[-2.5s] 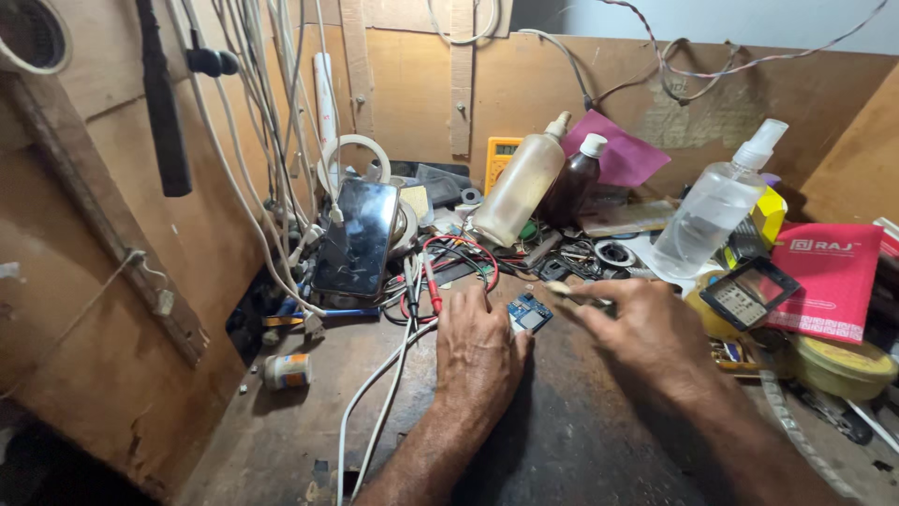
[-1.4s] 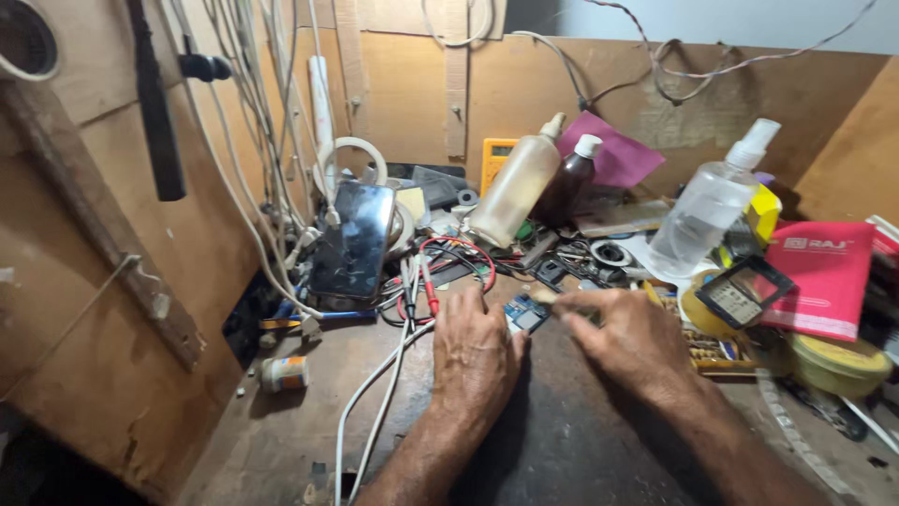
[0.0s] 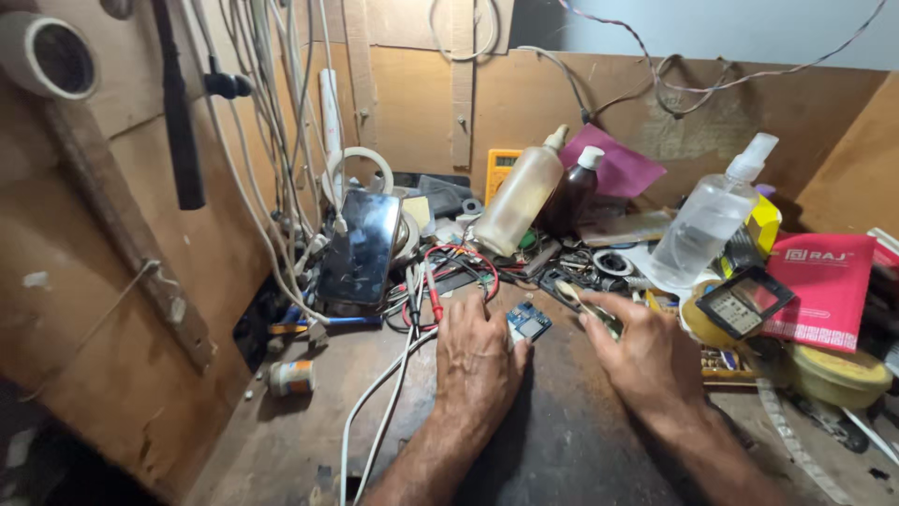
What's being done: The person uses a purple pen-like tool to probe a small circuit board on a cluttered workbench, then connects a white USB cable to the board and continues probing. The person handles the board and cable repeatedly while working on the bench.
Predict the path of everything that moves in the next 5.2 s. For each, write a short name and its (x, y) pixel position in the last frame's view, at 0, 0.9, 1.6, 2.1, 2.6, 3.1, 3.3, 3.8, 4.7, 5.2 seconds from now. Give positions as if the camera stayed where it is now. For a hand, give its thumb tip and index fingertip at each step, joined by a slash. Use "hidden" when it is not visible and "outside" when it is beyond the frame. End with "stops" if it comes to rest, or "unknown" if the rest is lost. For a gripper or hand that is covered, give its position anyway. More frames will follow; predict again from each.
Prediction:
small blue phone circuit board: (525, 322) (518, 323) (529, 321) (543, 317) (543, 317) (543, 312) (545, 313) (530, 317) (536, 320) (524, 321)
white and green toothbrush: (593, 309) (614, 308) (652, 332) stops
left hand: (524, 347)/(501, 329) (504, 315)/(493, 311) (520, 332)/(499, 310) (491, 324)/(497, 312) (498, 334)/(500, 313) (497, 335)/(499, 314) (496, 335)/(501, 314) (488, 331)/(485, 317) (528, 317)/(515, 296) outside
right hand: (583, 320)/(588, 300) (607, 325)/(621, 309) (564, 305)/(570, 297) (576, 303)/(586, 286) (575, 300)/(586, 277) (572, 296)/(584, 271) (572, 296)/(583, 273) (568, 295)/(597, 276) outside outside

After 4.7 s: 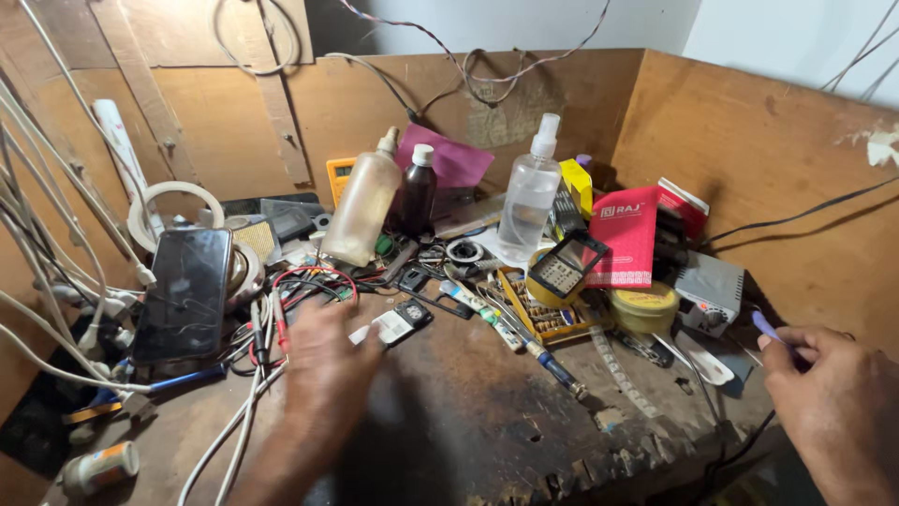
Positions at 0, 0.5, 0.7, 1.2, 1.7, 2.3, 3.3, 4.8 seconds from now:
small blue phone circuit board: (392, 326) (379, 330) (379, 330) (379, 330) (379, 330) (379, 330) (379, 330) (384, 349)
purple pen-like soldering iron: (775, 337) (832, 345) (844, 330) (833, 329) (851, 333) (714, 284) (460, 286) (494, 308)
left hand: (372, 328)/(357, 310) (703, 361)/(704, 346) (716, 350)/(712, 335) (730, 353)/(721, 336) (701, 353)/(701, 329) (680, 290)/(690, 322) (421, 332)/(415, 323) (387, 333)/(366, 317)
right hand: (770, 343)/(785, 343) (846, 356)/(853, 362) (861, 356)/(871, 360) (853, 349)/(858, 349) (876, 344)/(880, 349) (743, 341)/(734, 332) (479, 269)/(458, 270) (480, 295)/(467, 290)

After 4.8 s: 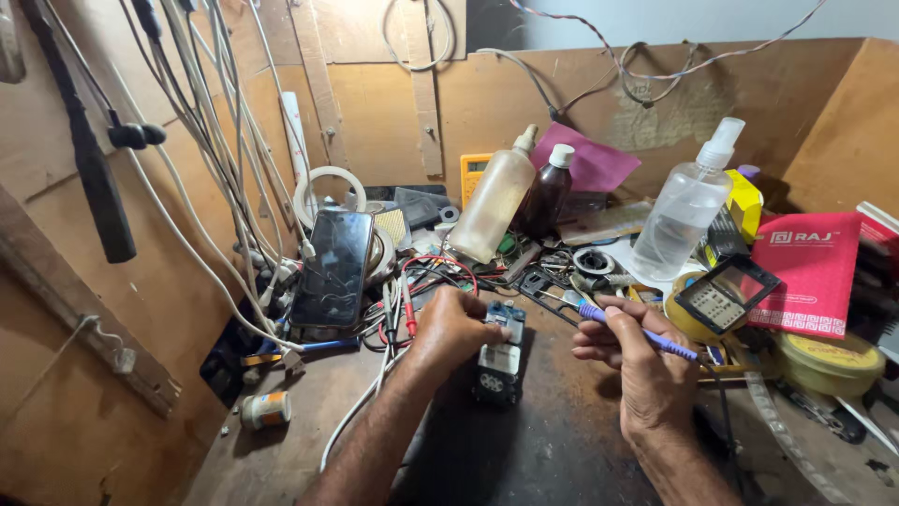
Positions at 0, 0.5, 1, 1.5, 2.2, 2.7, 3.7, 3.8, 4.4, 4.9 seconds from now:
small blue phone circuit board: (501, 351) (480, 337) (492, 329) stops
purple pen-like soldering iron: (632, 330) (619, 327) (607, 335) (583, 317) (591, 320) (607, 315) (577, 324) stops
left hand: (506, 335)/(484, 315) (497, 311)/(492, 315) (495, 354)/(475, 316) (495, 347)/(475, 324) stops
right hand: (617, 313)/(600, 305) (595, 313)/(587, 301) (568, 319)/(566, 319) (542, 309)/(542, 310) (549, 310)/(549, 306) (572, 301)/(566, 309) (532, 318)/(535, 319) stops

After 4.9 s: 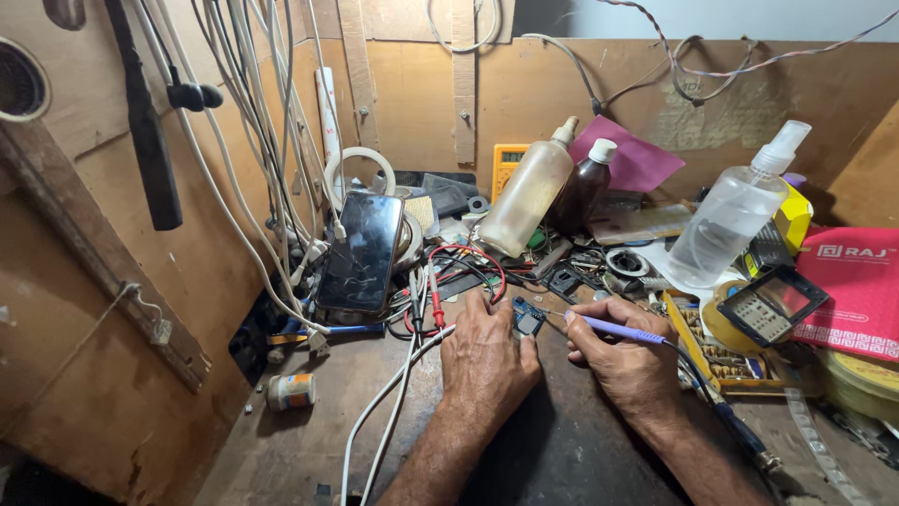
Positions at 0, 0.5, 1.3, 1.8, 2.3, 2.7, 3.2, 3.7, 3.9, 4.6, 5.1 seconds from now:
right hand: (569, 318)/(571, 318) (569, 318)/(570, 317) (569, 319)/(569, 319) (568, 319)/(569, 318) (567, 317)/(569, 318) (567, 318)/(569, 318) (568, 318)/(569, 319) (577, 301)/(577, 300) (572, 306)/(572, 305) stops

